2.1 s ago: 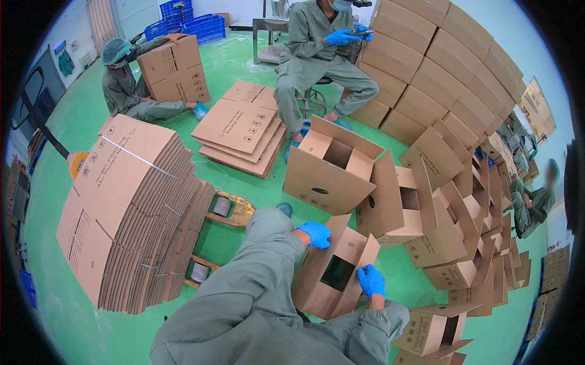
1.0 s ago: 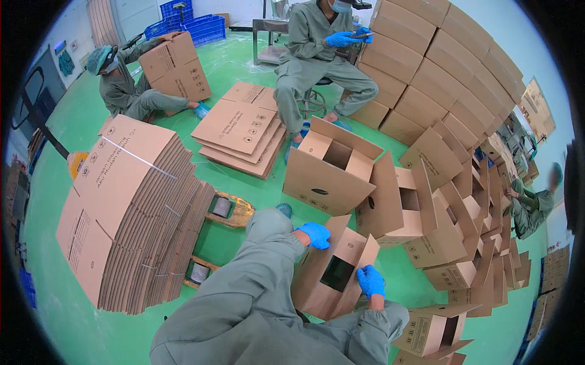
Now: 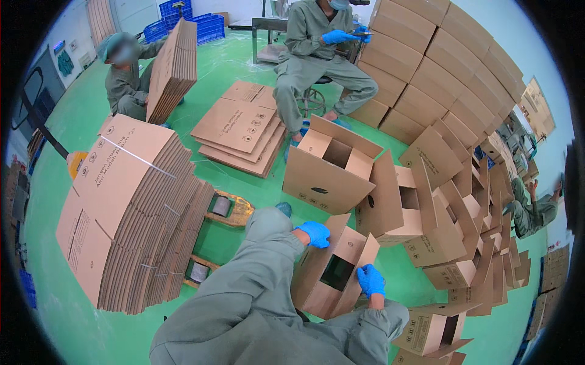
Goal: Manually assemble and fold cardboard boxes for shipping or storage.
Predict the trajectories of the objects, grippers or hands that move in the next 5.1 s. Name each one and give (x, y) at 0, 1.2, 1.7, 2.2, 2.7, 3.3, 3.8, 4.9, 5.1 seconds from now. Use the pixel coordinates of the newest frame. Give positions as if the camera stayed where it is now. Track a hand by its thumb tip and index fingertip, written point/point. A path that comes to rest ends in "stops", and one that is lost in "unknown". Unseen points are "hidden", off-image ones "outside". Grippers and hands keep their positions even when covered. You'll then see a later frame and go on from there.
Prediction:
brown cardboard box: (335, 272) (332, 272) (330, 272) (329, 273) (340, 257) (377, 237) (379, 226) stops
left hand: (327, 245)/(322, 240) (325, 248)/(320, 242) (318, 246)/(314, 241) (314, 275)/(307, 249) (317, 260)/(309, 244) (351, 233)/(349, 231) (314, 210)/(313, 208) (318, 218)/(313, 212) (318, 218)/(312, 214)
right hand: (360, 270)/(365, 271) (357, 271)/(362, 273) (353, 270)/(356, 272) (346, 278)/(351, 270) (354, 268)/(365, 254) (356, 272)/(353, 271) (335, 281)/(337, 279) (343, 271)/(347, 265) (342, 271)/(346, 265)

